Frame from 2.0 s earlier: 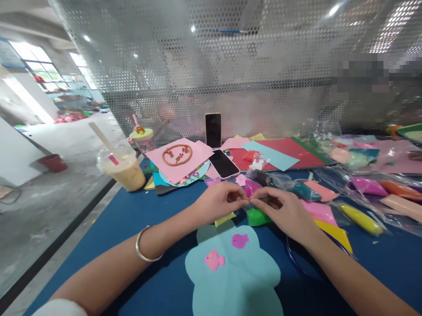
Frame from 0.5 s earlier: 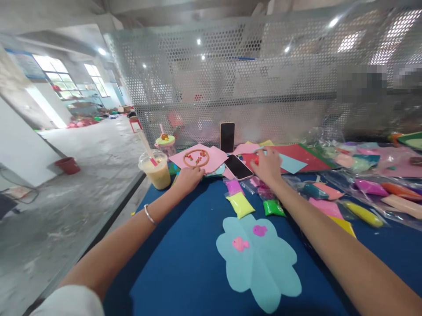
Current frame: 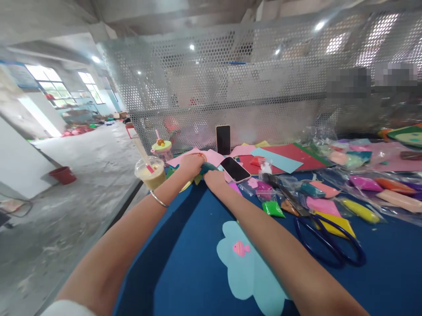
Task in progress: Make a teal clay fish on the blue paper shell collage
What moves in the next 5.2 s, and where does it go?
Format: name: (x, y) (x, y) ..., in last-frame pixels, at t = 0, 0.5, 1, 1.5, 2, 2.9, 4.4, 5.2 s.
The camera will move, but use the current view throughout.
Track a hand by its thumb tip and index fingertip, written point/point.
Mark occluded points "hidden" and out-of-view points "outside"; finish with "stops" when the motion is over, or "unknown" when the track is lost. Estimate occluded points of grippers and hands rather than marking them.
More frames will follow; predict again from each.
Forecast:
clear bag of white clay: (265, 167) (265, 167) (265, 167) (265, 167) (266, 167) (254, 182) (257, 201) (256, 183)
small bluish plastic scrap: hidden hidden (225, 185) (230, 214) (113, 212) hidden hidden hidden
left hand: (204, 168)/(203, 162) (205, 168)/(204, 163) (225, 186)/(224, 184) (225, 211)/(224, 214) (121, 210)/(120, 203) (248, 180)/(247, 181) (265, 200)/(256, 201) (256, 192)/(255, 191)

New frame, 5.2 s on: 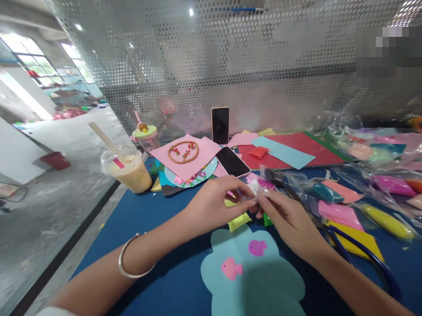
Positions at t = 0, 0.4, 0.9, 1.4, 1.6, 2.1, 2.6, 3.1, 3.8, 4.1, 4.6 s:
clear bag of white clay: (256, 189) (259, 193) (250, 198) (257, 189) (262, 191) (261, 194) (262, 205) (265, 206) (264, 197) (261, 190) (253, 199)
small pinch of white clay: hidden hidden hidden hidden hidden hidden hidden hidden hidden (245, 177) (254, 189)
left hand: (256, 204)/(255, 202) (251, 209)/(254, 209) (240, 199)/(242, 200) (247, 201)/(255, 197) (251, 201)/(254, 200) (248, 196)/(265, 195) (253, 205)/(257, 203) (253, 204)/(258, 204) (251, 191)/(254, 190) (243, 179)/(243, 177) (253, 186)/(250, 186)
right hand: (259, 200)/(254, 211) (260, 206)/(259, 213) (261, 211)/(272, 222) (260, 208)/(268, 219) (261, 210)/(267, 219) (260, 198)/(255, 195) (254, 204)/(248, 204) (253, 204)/(249, 207) (259, 193)/(255, 197) (260, 190)/(256, 188) (255, 201)/(249, 197)

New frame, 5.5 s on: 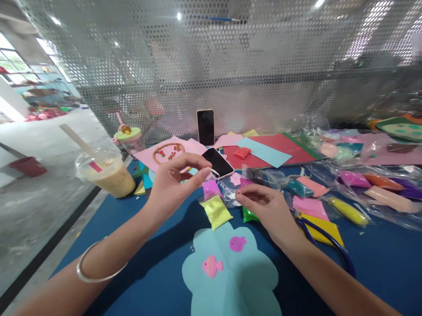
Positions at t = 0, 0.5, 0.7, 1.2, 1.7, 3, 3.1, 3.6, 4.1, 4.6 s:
small pinch of white clay: (214, 173) (189, 209) hidden hidden hidden (191, 212) stops
left hand: (213, 171)/(210, 170) (189, 206)/(191, 207) (191, 209)/(193, 210) (199, 206)/(203, 197) (211, 206)/(214, 205) (229, 241)/(234, 244) (229, 241)/(233, 245) (231, 243)/(233, 245) (231, 245)/(235, 249) (229, 247)/(235, 246)
right hand: (234, 197)/(236, 196) (233, 203)/(224, 199) (236, 205)/(222, 197) (236, 215)/(217, 200) (234, 222)/(213, 200) (255, 208)/(237, 195) (256, 208)/(237, 195) (253, 210)/(236, 198) (252, 210)/(236, 199) (251, 210)/(236, 202)

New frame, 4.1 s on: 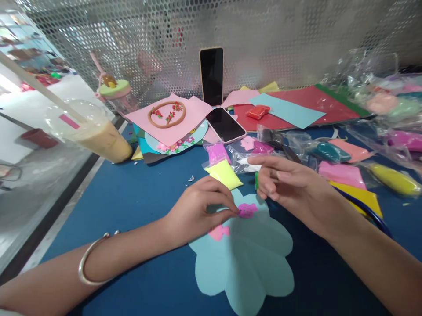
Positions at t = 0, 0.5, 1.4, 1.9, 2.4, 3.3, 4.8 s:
left hand: (237, 213)/(242, 217) (235, 214)/(241, 213) (218, 208)/(240, 212) (220, 208)/(236, 213) (221, 208)/(235, 214) (220, 208)/(238, 216) (226, 208)/(236, 214)

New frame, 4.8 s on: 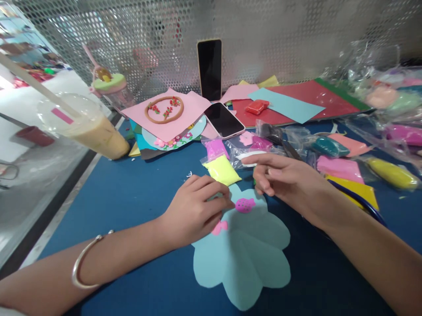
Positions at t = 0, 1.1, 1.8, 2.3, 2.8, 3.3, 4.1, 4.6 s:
small pinch of white clay: (189, 174) (189, 174) (191, 177) (191, 152) (248, 187) (253, 184) (250, 187) (258, 176)
left hand: (224, 203)/(234, 209) (219, 202)/(235, 205) (186, 181)/(192, 175) (190, 155)/(188, 157) (242, 188)/(244, 185) (244, 187)/(252, 186) (241, 186)/(246, 187) (232, 183)/(239, 189)
right hand: (262, 171)/(244, 162) (262, 170)/(244, 162) (261, 170)/(244, 162) (255, 178)/(237, 172) (245, 190)/(234, 184) (249, 182)/(247, 190) (244, 192)/(243, 187) (254, 177)/(254, 179)

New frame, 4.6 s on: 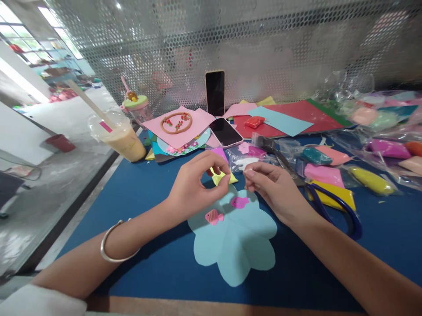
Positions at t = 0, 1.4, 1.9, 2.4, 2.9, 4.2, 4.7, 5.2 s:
small pinch of white clay: (245, 172) (239, 175) (234, 179) (242, 172) stops
left hand: (226, 177)/(230, 180) (228, 180)/(231, 181) (231, 183)/(235, 183) (225, 182)/(225, 186) (229, 186)/(228, 187) (225, 174)/(227, 177) (221, 170)/(226, 173) (232, 182)/(222, 187)
right hand: (242, 173)/(244, 176) (237, 176)/(238, 181) (232, 182)/(234, 185) (239, 174)/(241, 178) stops

